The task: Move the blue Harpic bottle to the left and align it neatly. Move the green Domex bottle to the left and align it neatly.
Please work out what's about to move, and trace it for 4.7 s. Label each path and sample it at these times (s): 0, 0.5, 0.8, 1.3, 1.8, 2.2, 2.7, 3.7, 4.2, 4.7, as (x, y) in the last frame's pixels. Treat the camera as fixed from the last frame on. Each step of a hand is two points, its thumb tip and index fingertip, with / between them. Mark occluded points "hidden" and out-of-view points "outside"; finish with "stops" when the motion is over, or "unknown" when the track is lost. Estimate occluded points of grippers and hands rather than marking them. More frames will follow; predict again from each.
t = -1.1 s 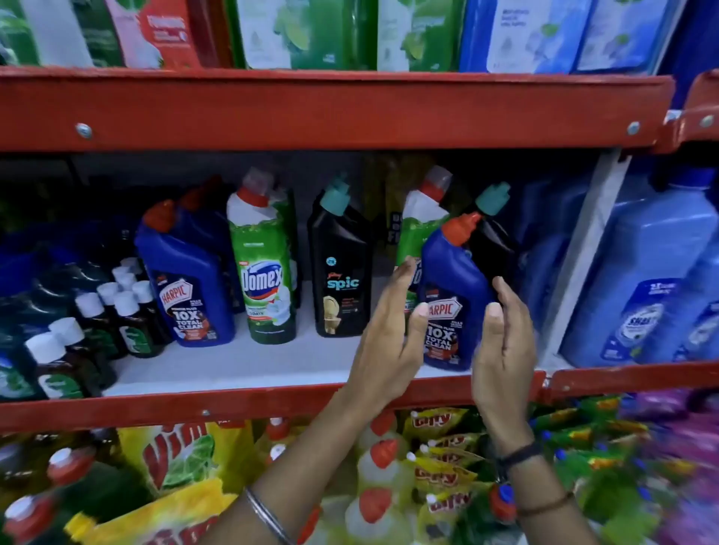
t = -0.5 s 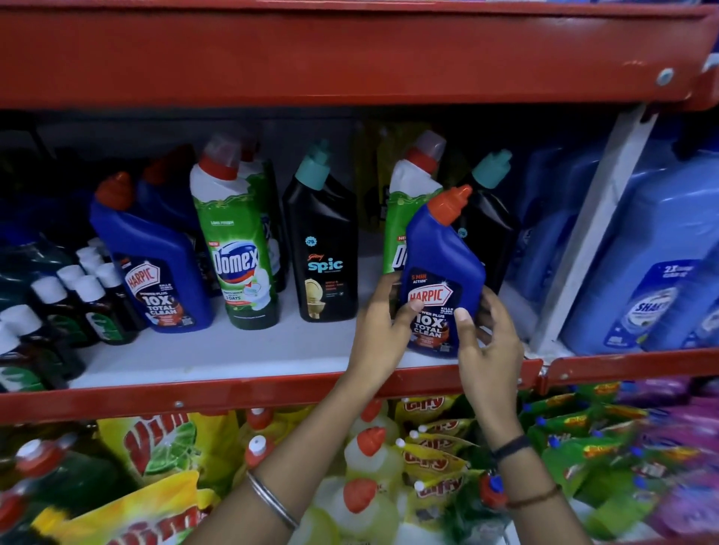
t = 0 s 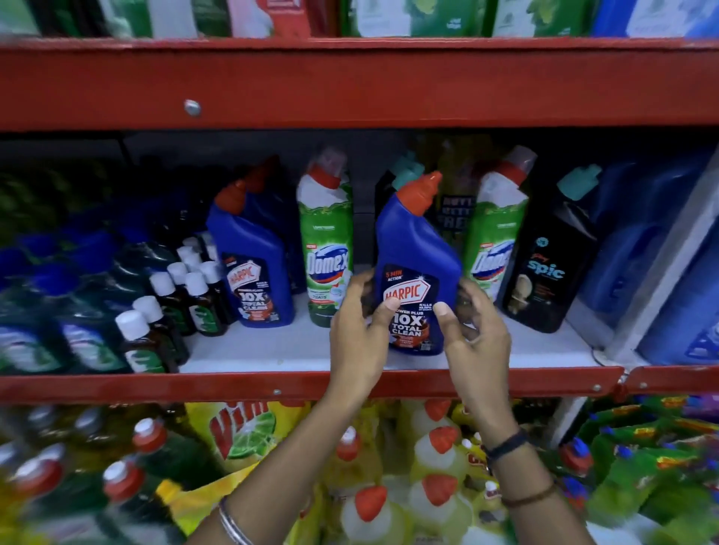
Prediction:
blue Harpic bottle: (415, 271) (256, 283) (238, 285) (228, 289) stops
green Domex bottle: (493, 236) (493, 236) (493, 236) (493, 236) (493, 236) (494, 236) (496, 245) (321, 263) stops
left hand: (392, 296)/(383, 270) (233, 306)/(222, 277) (211, 309)/(200, 280) (225, 312)/(197, 282) (434, 282)/(433, 254) (469, 280)/(465, 237) (466, 292)/(457, 235) (310, 308)/(284, 260) (311, 310)/(284, 260) (450, 284)/(445, 242)
right hand: (439, 303)/(453, 274) (279, 311)/(290, 283) (254, 310)/(273, 282) (278, 311)/(286, 284) (507, 272)/(515, 254) (494, 276)/(505, 246) (488, 283)/(515, 255) (320, 302)/(341, 269) (323, 302)/(346, 269) (498, 279)/(522, 253)

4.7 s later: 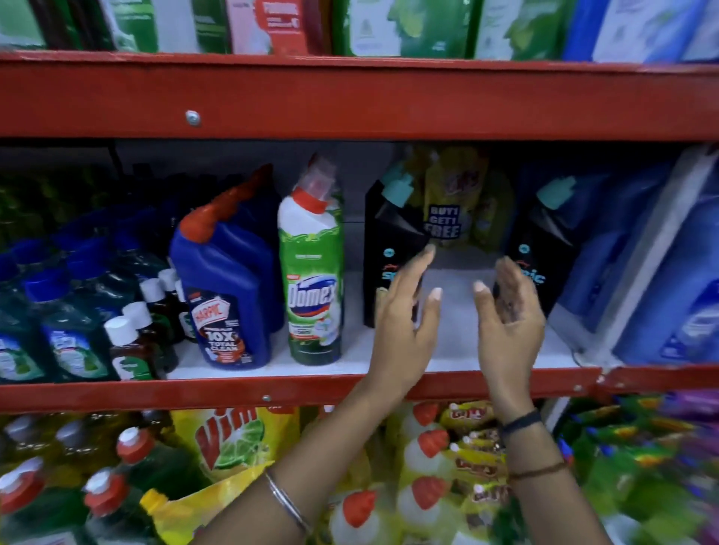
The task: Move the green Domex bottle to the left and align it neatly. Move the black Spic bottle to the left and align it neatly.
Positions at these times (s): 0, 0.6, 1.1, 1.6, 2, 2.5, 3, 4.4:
black Spic bottle: (537, 256) (531, 260) (511, 259) (417, 269) (401, 280) stops
left hand: (436, 288)/(431, 247) (511, 293)/(496, 256) (485, 295)/(474, 262) (401, 308)/(381, 270) (386, 316)/(368, 279) (351, 303)/(366, 271) (357, 303)/(370, 274) (167, 342)/(217, 295)
right hand: (482, 283)/(503, 259) (536, 293)/(571, 263) (516, 288)/(546, 262) (431, 300)/(451, 264) (412, 307)/(428, 272) (478, 300)/(432, 293) (476, 297)/(431, 292) (344, 353)/(329, 321)

